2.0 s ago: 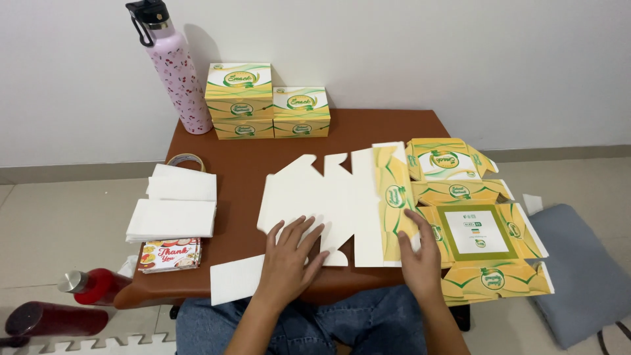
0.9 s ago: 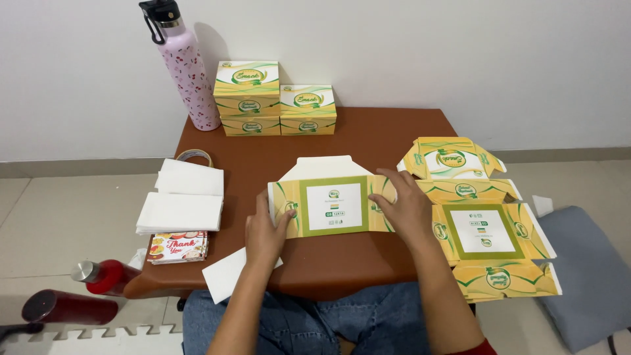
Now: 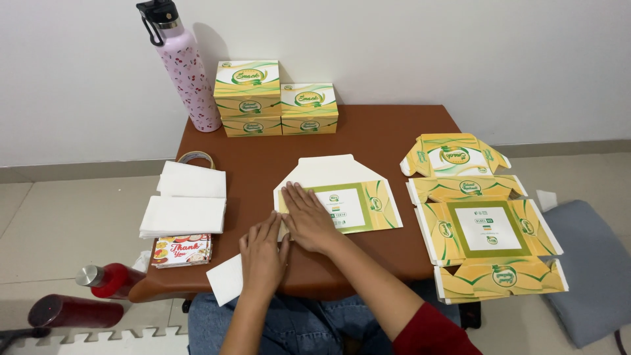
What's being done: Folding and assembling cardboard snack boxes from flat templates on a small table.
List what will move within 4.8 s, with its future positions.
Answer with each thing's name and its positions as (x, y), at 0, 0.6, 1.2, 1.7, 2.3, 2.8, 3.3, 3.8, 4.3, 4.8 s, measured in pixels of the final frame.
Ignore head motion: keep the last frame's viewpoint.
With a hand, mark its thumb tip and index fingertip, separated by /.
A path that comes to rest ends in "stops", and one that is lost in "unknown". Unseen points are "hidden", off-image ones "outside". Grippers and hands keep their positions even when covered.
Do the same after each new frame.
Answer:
yellow and white cardboard snack box template: (334, 200) (334, 211) (340, 225) (343, 226) (343, 226) (347, 225) (349, 201) (348, 199) (330, 222) (319, 234)
single folded white napkin: (233, 277) (229, 261) (240, 255) stops
left hand: (288, 237)/(281, 217) (291, 218)/(280, 212) (330, 249)/(326, 221) (333, 248)/(326, 222) (332, 249)/(326, 223) (341, 244)/(334, 211) (334, 193)/(343, 180) (302, 206)/(306, 211) (272, 248)/(281, 237) (295, 251)/(276, 221)
right hand: (284, 213)/(284, 191) (352, 213)/(361, 192) (354, 212)/(367, 184) (340, 203)/(344, 184) (331, 200)/(325, 182) (356, 186)/(357, 182) (364, 168)/(363, 160) (381, 171)/(382, 164) (385, 166)/(385, 161) (325, 245)/(331, 212)

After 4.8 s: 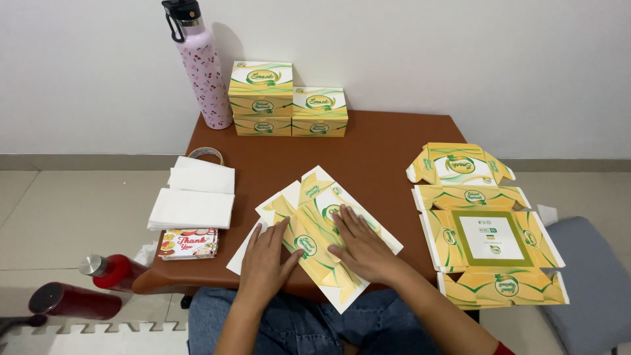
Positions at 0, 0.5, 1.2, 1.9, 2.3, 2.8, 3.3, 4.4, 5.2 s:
yellow and white cardboard snack box template: (326, 235) (327, 237) (326, 237) (335, 202) (335, 203) (341, 208) (340, 220) (334, 219) (326, 214)
left hand: (301, 251)/(285, 219) (302, 251)/(288, 223) (315, 256)/(295, 228) (327, 268)/(322, 247) (331, 255)/(323, 244) (339, 252)/(347, 243) (348, 298)/(352, 271) (362, 274)/(354, 248) (362, 272)/(350, 242)
right hand: (332, 246)/(338, 214) (301, 192)/(318, 166) (380, 222)/(372, 207) (356, 156)/(367, 140) (383, 220)/(385, 211) (404, 247)/(402, 240) (401, 307)/(423, 275) (376, 274)/(386, 259) (378, 279)/(372, 253)

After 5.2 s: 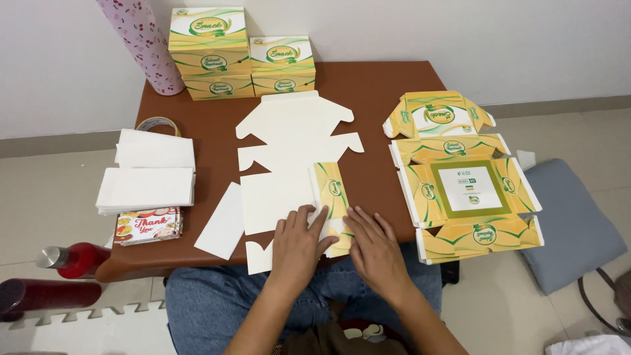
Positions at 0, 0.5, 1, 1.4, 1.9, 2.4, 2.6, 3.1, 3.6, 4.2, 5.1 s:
yellow and white cardboard snack box template: (296, 181) (295, 182) (297, 182) (297, 182) (297, 183) (296, 182) (296, 183) (294, 182) (294, 186) (290, 182) (312, 173)
left hand: (337, 237)/(323, 207) (341, 240)/(329, 211) (339, 239)/(326, 211) (338, 240)/(325, 211) (338, 240)/(326, 212) (337, 240)/(324, 211) (338, 239)/(324, 211) (338, 238)/(325, 212) (339, 239)/(326, 212) (339, 238)/(325, 211) (270, 250)/(243, 221)
right hand: (354, 242)/(346, 217) (343, 188)/(329, 168) (336, 180)/(344, 159) (337, 173)/(366, 140) (325, 173)/(321, 157) (327, 148)/(324, 140) (326, 144)/(338, 138) (320, 139)/(322, 122) (307, 126)/(320, 105) (339, 230)/(339, 195) (358, 248)/(355, 215)

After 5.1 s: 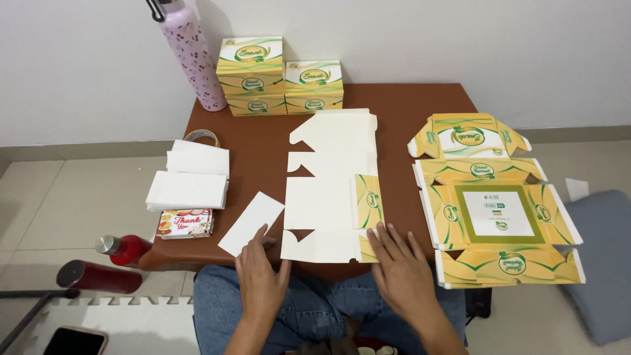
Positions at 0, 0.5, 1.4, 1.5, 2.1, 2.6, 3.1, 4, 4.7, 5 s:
yellow and white cardboard snack box template: (332, 186) (336, 185) (337, 184) (337, 184) (335, 184) (337, 185) (345, 183) stops
left hand: (288, 257)/(265, 227) (347, 293)/(333, 250) (321, 256)/(290, 236) (321, 253)/(287, 231) (321, 248)/(284, 221) (286, 233)/(276, 213) (335, 243)/(339, 223) (334, 206)/(329, 185) (323, 180)/(296, 151) (351, 189)/(329, 160)
right hand: (375, 263)/(372, 230) (356, 272)/(371, 229) (345, 276)/(342, 241) (345, 277)/(341, 240) (345, 275)/(341, 240) (343, 275)/(341, 240) (338, 274)/(349, 230) (343, 257)/(345, 224) stops

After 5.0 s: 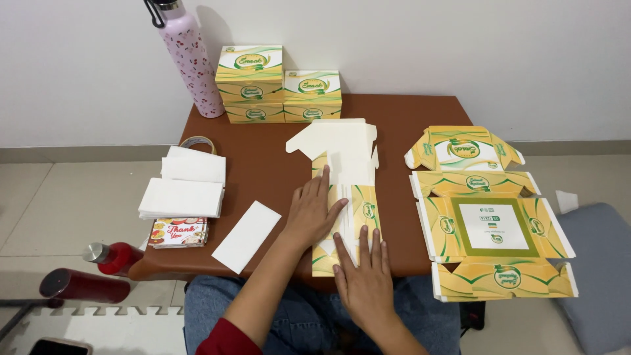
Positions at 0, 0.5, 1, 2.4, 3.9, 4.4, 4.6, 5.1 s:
yellow and white cardboard snack box template: (342, 195) (340, 195) (339, 195) (341, 193) (311, 198) (309, 194) stops
left hand: (344, 199)/(323, 169) (341, 193)/(319, 168) (314, 164)/(283, 145) (320, 151)/(318, 133) (340, 231)/(342, 214) (336, 221)/(336, 222) (336, 225)/(338, 230) (338, 232)/(339, 236)
right hand: (335, 267)/(338, 235) (334, 268)/(337, 235) (334, 267)/(335, 234) (342, 276)/(343, 238) (400, 248)/(402, 234) (388, 250)/(383, 240) (380, 235)/(379, 233) (366, 236)/(359, 237)

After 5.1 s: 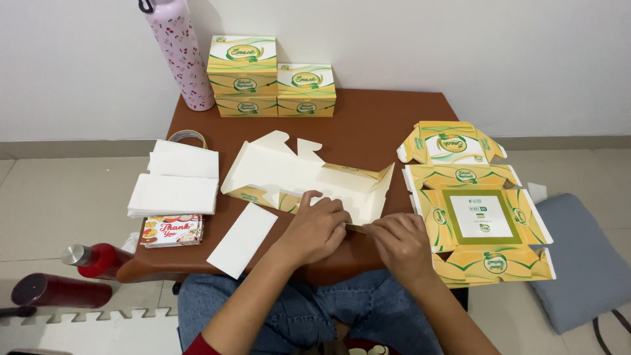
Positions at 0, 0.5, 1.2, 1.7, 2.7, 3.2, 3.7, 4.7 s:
yellow and white cardboard snack box template: (310, 186) (309, 186) (337, 190) (316, 202) (319, 193) (322, 192) (322, 188) (329, 185)
left hand: (344, 224)/(343, 228) (354, 225)/(354, 227) (303, 213)/(316, 191) (323, 288)/(324, 256) (298, 251)/(297, 248) (310, 246)/(311, 238) (308, 242)/(311, 222) (312, 238)/(315, 226)
right hand: (370, 227)/(364, 228) (393, 201)/(381, 196) (397, 246)/(397, 242) (322, 283)/(317, 279) (329, 233)/(330, 230) (331, 234)/(329, 229) (371, 210)/(368, 201) (346, 225)/(340, 220)

